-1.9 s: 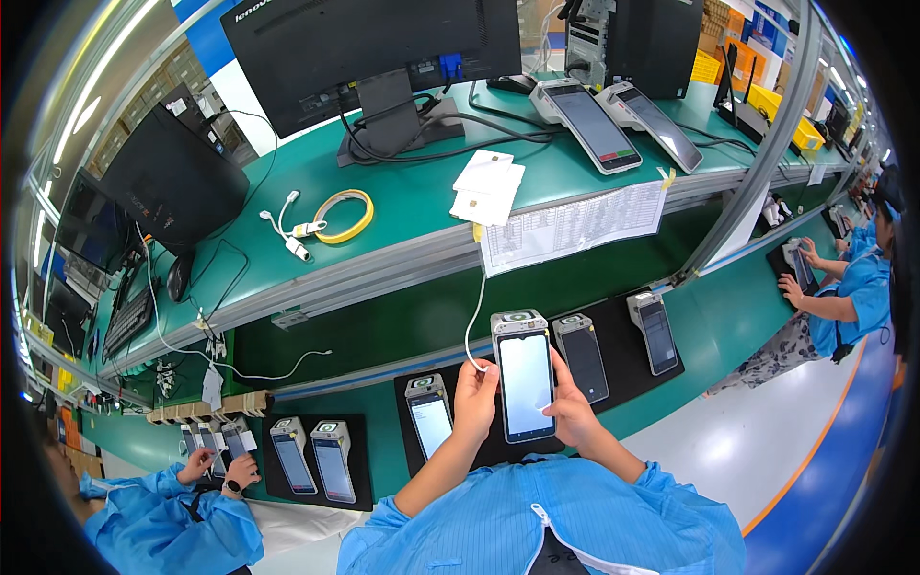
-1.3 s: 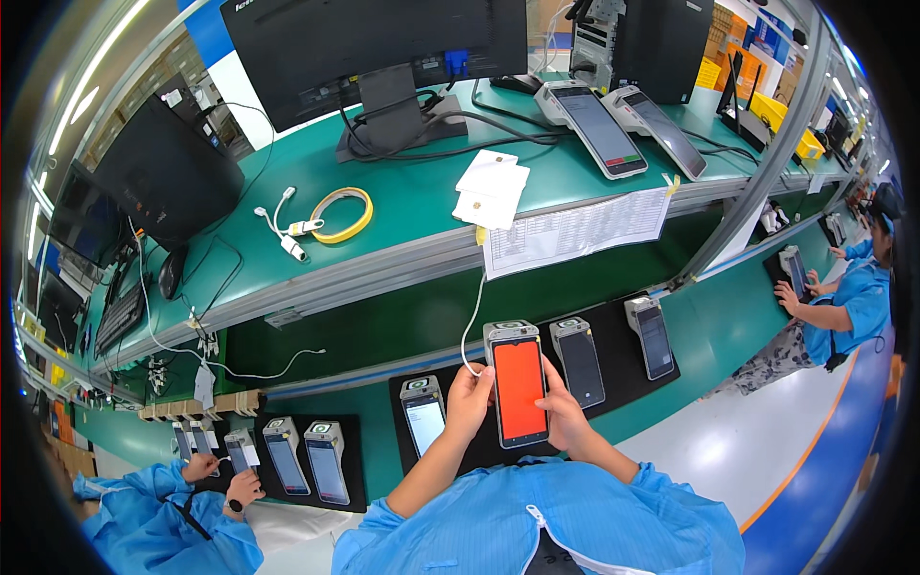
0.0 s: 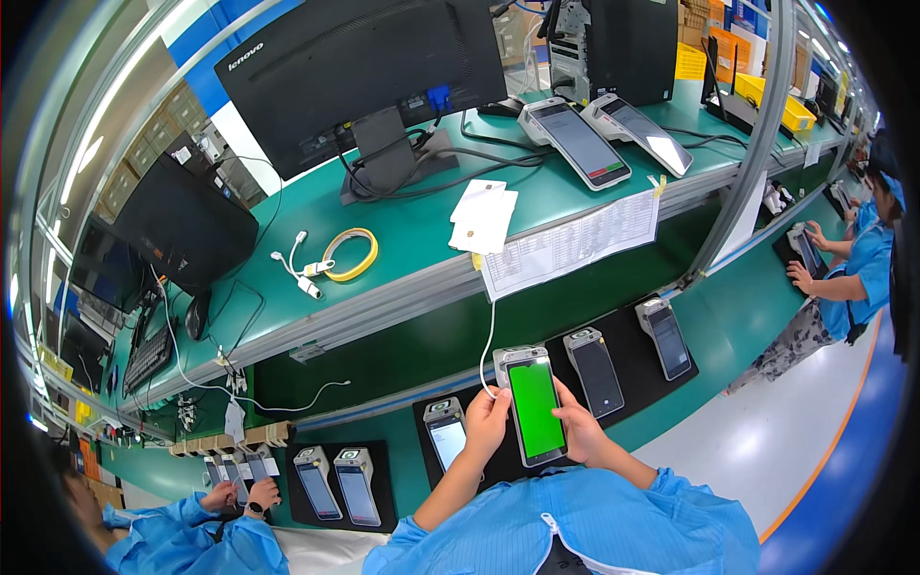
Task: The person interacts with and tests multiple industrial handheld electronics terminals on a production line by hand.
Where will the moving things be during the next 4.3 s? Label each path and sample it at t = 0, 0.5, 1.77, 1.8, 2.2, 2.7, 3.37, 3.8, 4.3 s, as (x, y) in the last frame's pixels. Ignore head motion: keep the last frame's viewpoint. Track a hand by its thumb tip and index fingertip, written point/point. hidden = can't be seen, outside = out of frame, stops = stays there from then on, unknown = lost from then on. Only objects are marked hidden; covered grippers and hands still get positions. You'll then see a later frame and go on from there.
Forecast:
white handheld payment terminal: (533, 405) (533, 405) (529, 403) (528, 401) (556, 392) (530, 410) (530, 408) hidden hidden
white handheld payment terminal: (447, 436) (447, 436) (447, 436) (447, 436) (447, 436) (447, 436) (446, 438) (507, 413) (526, 414)
white charging cable: (489, 342) (488, 342) (494, 343) (496, 341) (494, 355) (475, 339) (440, 333) (466, 332) (478, 334)
left hand: (506, 390)/(509, 402) (504, 392)/(509, 404) (501, 393)/(505, 404) (501, 394)/(506, 405) (489, 403)/(492, 403) (462, 397)/(468, 404) (434, 384)/(440, 383) (484, 377)/(486, 374) (496, 385)/(493, 388)
right hand: (554, 412)/(545, 378) (554, 415)/(545, 378) (553, 386)/(531, 377) (553, 386)/(530, 377) (573, 379)/(555, 373) (548, 407)/(545, 391) (473, 416)/(458, 408) (546, 382)/(527, 370) (561, 382)/(545, 365)

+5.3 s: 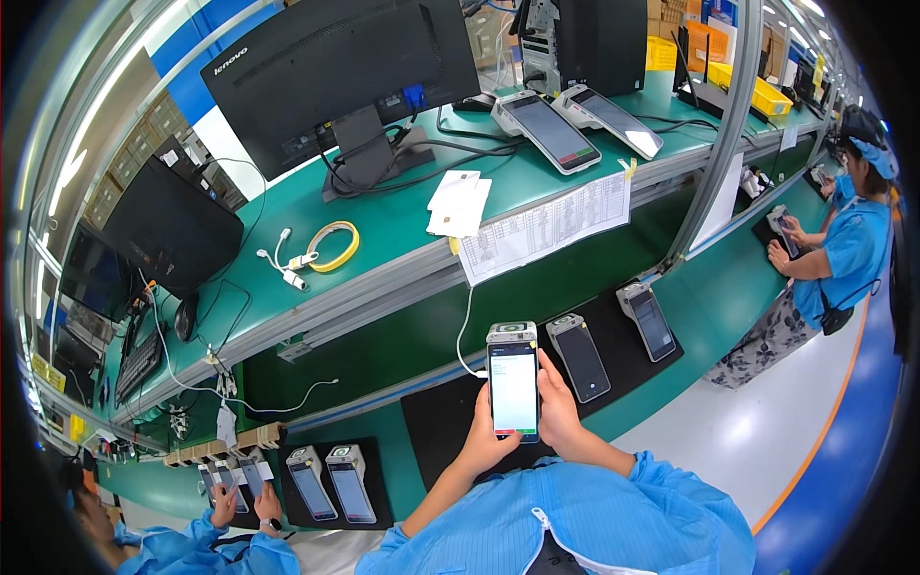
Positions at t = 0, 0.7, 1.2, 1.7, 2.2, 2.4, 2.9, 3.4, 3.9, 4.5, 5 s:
white handheld payment terminal: (513, 381) (512, 391) (509, 391) (507, 393) (506, 391) (506, 390) (504, 390) (502, 392) (504, 387) (482, 387) (452, 427)
white charging cable: (463, 331) (460, 333) (460, 330) (462, 330) (461, 329) (461, 329) (461, 328) (460, 327) (459, 328) (393, 310) (406, 306)
left hand: (523, 433)/(494, 381) (473, 381)/(480, 381) (475, 380)/(483, 384) (476, 381)/(483, 389) (475, 381)/(483, 388) (476, 381)/(484, 389) (481, 379)/(487, 391) (481, 380)/(486, 392) (481, 380)/(486, 395) (400, 328)/(414, 335) (424, 425)/(450, 419)

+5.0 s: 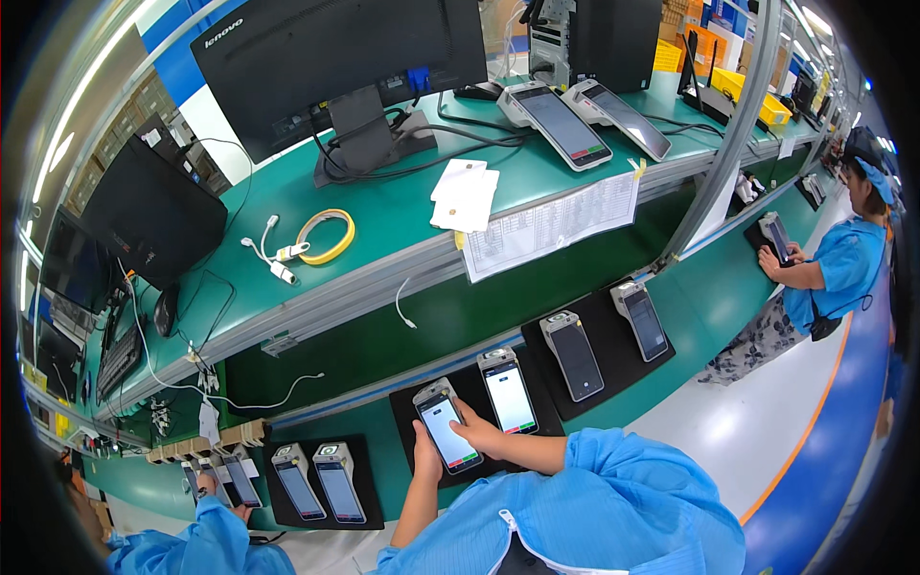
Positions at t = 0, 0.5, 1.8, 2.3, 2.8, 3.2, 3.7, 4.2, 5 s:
left hand: (413, 423)/(439, 416) (428, 421)/(439, 416) (462, 455)/(437, 426) (467, 455)/(436, 426) (466, 452)/(430, 424) (476, 448)/(440, 419) (473, 447)/(437, 419) stops
right hand: (453, 422)/(453, 401) (546, 413)/(539, 408) (530, 426)/(531, 392) (533, 416)/(530, 395) (532, 415)/(528, 396) (544, 411)/(537, 393) (540, 408)/(535, 393) (538, 407)/(531, 392) (532, 414)/(528, 397)

